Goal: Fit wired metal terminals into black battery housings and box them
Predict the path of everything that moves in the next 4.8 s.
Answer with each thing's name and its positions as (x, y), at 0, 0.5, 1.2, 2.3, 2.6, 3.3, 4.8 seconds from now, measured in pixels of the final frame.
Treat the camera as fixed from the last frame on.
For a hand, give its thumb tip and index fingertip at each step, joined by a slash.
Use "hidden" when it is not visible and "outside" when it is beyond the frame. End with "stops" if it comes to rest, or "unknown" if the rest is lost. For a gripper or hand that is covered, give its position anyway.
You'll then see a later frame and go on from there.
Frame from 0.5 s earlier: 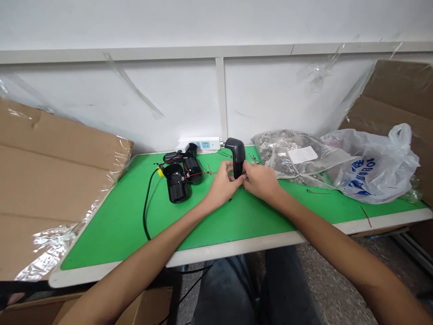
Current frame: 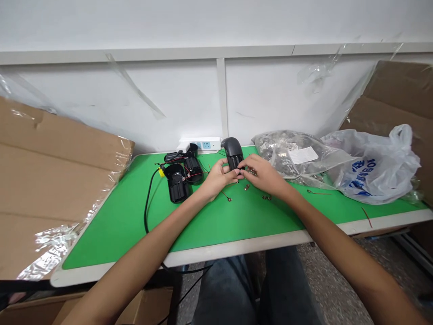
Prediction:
black battery housing: (233, 153) (233, 151) (235, 151) (238, 151) (236, 151) (199, 117) (236, 206)
left hand: (243, 170)/(234, 164) (236, 168)/(232, 160) (238, 169)/(234, 161) (246, 175)/(239, 156) (247, 174)/(238, 158) (201, 138)/(195, 126) (244, 173)/(240, 176)
right hand: (243, 172)/(239, 169) (243, 170)/(239, 170) (244, 171)/(240, 173) (246, 173)/(249, 173) (244, 173)/(249, 174) (266, 143)/(261, 152) (243, 177)/(248, 188)

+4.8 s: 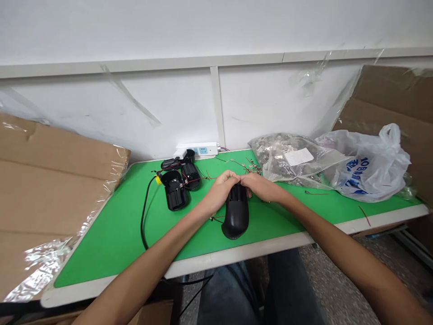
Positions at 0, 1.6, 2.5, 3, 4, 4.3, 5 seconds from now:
black battery housing: (235, 211) hidden (259, 168) (252, 178) (256, 180) (254, 176) (250, 182)
right hand: (241, 181)/(246, 192) (236, 172)/(242, 192) (272, 154)/(255, 147) (255, 161)/(239, 166) (263, 159)/(248, 161) (261, 158)/(248, 161) unknown

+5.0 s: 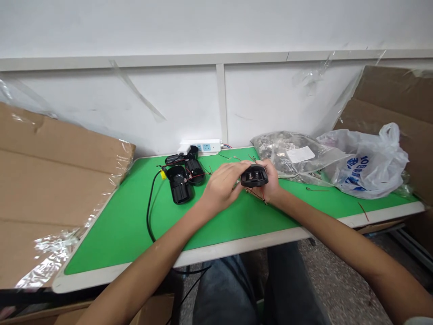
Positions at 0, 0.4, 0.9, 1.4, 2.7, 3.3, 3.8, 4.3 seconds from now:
black battery housing: (254, 176) (253, 175) (264, 163) (261, 163) (262, 160) (256, 162) stops
left hand: (243, 181)/(253, 168) (244, 181)/(253, 167) (244, 177)/(247, 158) (243, 176)/(242, 153) (241, 175)/(238, 169) (236, 170)/(236, 155) (235, 169)/(235, 154) (235, 170)/(234, 161)

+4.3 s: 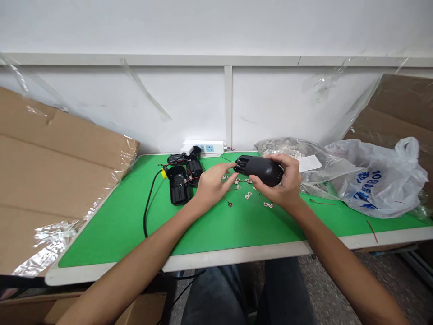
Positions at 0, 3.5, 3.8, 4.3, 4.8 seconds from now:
black battery housing: (259, 169) (257, 200) (256, 200) (265, 171) (253, 180)
left hand: (236, 175)/(236, 166) (249, 197)/(261, 184) (248, 195)/(261, 183) (253, 190)/(252, 168) (240, 184)/(245, 158)
right hand: (251, 179)/(272, 157) (255, 176)/(240, 175) (257, 174)/(241, 172) (274, 168)/(284, 146) (248, 195)/(258, 170)

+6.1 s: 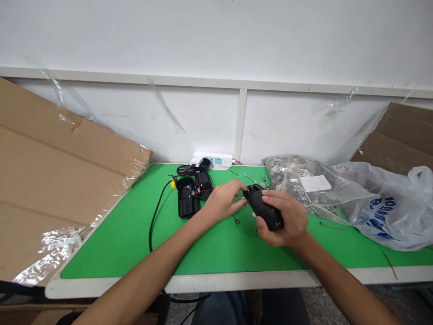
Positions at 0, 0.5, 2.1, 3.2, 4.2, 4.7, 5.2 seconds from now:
black battery housing: (263, 207) (274, 191) (272, 209) (264, 208) hidden hidden hidden
left hand: (248, 199)/(247, 190) (254, 202)/(251, 188) (260, 210)/(270, 199) (261, 211)/(270, 195) unknown
right hand: (257, 218)/(263, 200) (301, 185)/(287, 173) (270, 190)/(260, 196) (267, 188)/(260, 189) (276, 204)/(280, 182) (297, 215)/(296, 204) (280, 227)/(281, 222)

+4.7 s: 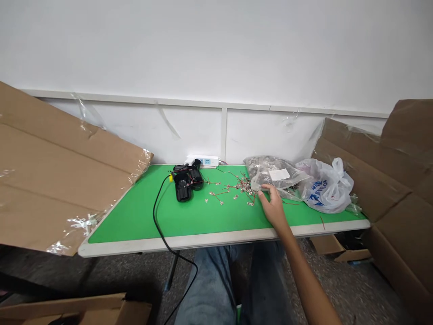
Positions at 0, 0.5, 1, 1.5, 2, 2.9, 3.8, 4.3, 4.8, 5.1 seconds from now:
black battery housing: (182, 187) (182, 187) (180, 182) (189, 181) (228, 163) (223, 165) stops
right hand: (261, 193)/(262, 187) (252, 205)/(254, 203) (252, 204)/(252, 200) (248, 207)/(242, 205) (249, 184)/(248, 184) (225, 175)/(233, 174) (231, 177)/(231, 174) (229, 181)/(226, 180) (229, 181)/(226, 180) (230, 178)/(226, 175)

